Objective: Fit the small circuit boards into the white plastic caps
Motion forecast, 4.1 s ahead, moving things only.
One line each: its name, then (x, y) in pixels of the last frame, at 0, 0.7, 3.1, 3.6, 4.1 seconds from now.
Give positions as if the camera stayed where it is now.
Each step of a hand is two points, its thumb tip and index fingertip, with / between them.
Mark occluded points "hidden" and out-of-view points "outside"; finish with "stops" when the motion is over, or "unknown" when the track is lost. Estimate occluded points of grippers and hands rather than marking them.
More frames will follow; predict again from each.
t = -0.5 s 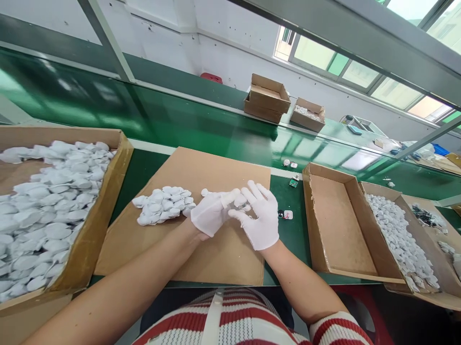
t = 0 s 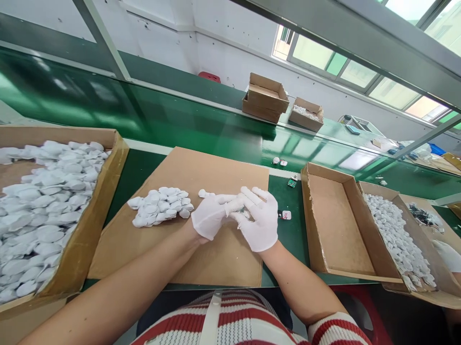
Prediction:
white cap with circuit board and battery: (241, 208) (242, 205) (244, 200) (235, 160) (165, 143)
left hand: (246, 202)/(247, 208) (240, 199)/(246, 201) (225, 177)/(227, 177) (208, 197)/(209, 196) (217, 190)/(214, 195)
right hand: (233, 209)/(235, 197) (235, 207)/(245, 187) (249, 199)/(254, 183) (242, 163)/(244, 157) (223, 180)/(222, 175)

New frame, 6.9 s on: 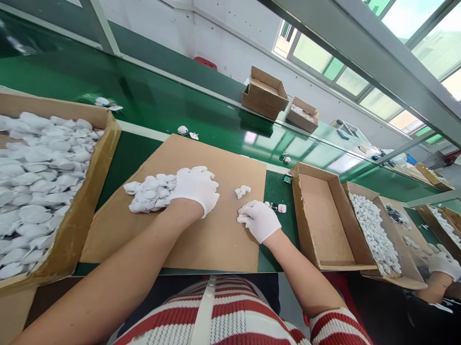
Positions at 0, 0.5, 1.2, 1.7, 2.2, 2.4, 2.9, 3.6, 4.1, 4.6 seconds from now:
small green circuit board with battery: (287, 178) (287, 178) (252, 180) (238, 185) (237, 182) (234, 184) (241, 178) (226, 169) (230, 171) (235, 176)
white plastic cap: hidden hidden hidden hidden hidden hidden hidden (226, 177) (231, 178) (236, 185)
left hand: (214, 192)/(212, 195) (215, 192)/(216, 193) (239, 183)/(234, 161) (237, 172)/(236, 179) (237, 181)/(231, 179) (235, 178)/(234, 176) (240, 176)/(248, 174) (222, 167)/(229, 164) (225, 168)/(233, 163) (234, 175)/(241, 168)

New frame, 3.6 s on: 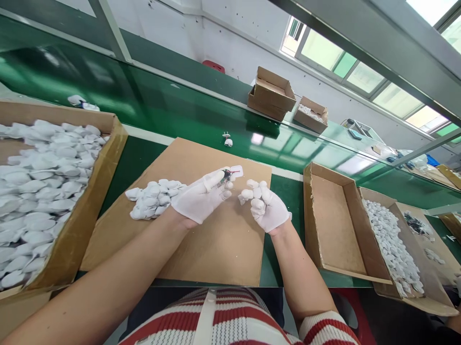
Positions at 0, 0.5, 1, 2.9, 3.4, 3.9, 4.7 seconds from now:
small green circuit board with battery: (228, 174) (231, 177) (236, 182) (233, 192) (240, 204) hidden hidden
white plastic cap: (228, 183) (232, 184) (238, 192) (232, 197) (244, 206) hidden hidden
left hand: (223, 173)/(231, 169) (227, 174)/(235, 169) (236, 182)/(243, 175) (234, 188)/(234, 192) (243, 202)/(242, 213) unknown
right hand: (256, 181)/(249, 185) (255, 187)/(247, 184) (258, 182)/(257, 176) (233, 202)/(229, 186) (233, 211)/(235, 197) (236, 207)/(231, 205) (240, 199)/(235, 189)

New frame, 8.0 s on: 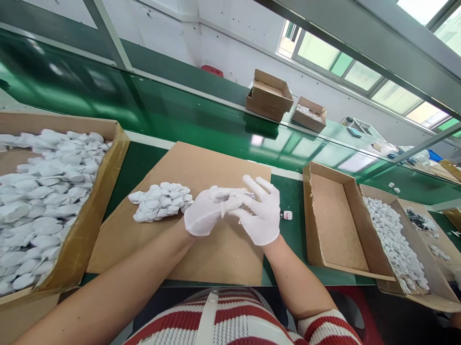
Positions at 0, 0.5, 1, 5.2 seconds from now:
small green circuit board with battery: hidden (245, 192) (243, 194) (177, 140)
white plastic cap: hidden (240, 197) (240, 198) (185, 138)
right hand: (230, 205)/(231, 196) (231, 200)/(241, 181) (225, 204)/(241, 175) (264, 183)/(263, 168)

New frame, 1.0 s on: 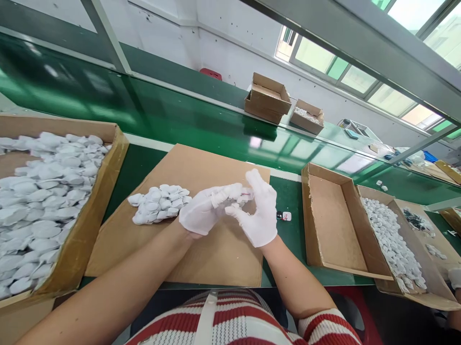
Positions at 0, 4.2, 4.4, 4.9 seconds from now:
small green circuit board with battery: (243, 196) (180, 143) stops
white plastic cap: (240, 199) (187, 141) stops
white plastic cap: hidden (239, 186) (234, 188) (225, 191)
right hand: (225, 205)/(240, 177) (263, 184)/(263, 170) (234, 187)/(233, 181) (232, 191)/(234, 185)

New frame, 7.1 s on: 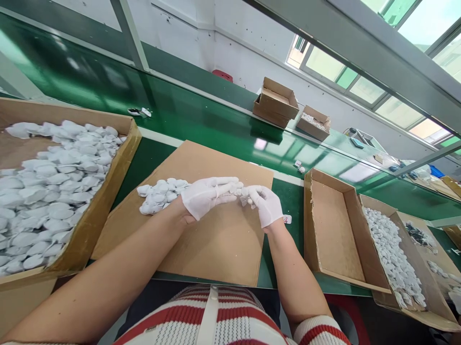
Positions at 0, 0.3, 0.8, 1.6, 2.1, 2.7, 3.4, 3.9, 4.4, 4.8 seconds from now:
small green circuit board with battery: (287, 218) (287, 218) (287, 218) (286, 218) (286, 218) (246, 197) (243, 193) (236, 184) (240, 188) (240, 188)
white plastic cap: (237, 191) (232, 190) hidden hidden hidden hidden (244, 198) (239, 190) (241, 194) (242, 194)
left hand: (231, 191)/(236, 182) (237, 182)/(234, 181) (215, 197)/(221, 191) (224, 180)/(229, 175) (227, 185)/(232, 181) (241, 186)/(245, 188) (242, 190)/(243, 188) (235, 177)/(245, 177) (239, 184)/(248, 178) (242, 185)/(246, 179)
right hand: (248, 190)/(245, 193) (250, 186)/(247, 190) (259, 177)/(260, 189) (286, 173)/(284, 176) (288, 222)/(287, 223) (255, 190)/(256, 196) (261, 187)/(260, 181) (274, 179)/(262, 175) (259, 185)/(251, 181) (267, 182)/(264, 178)

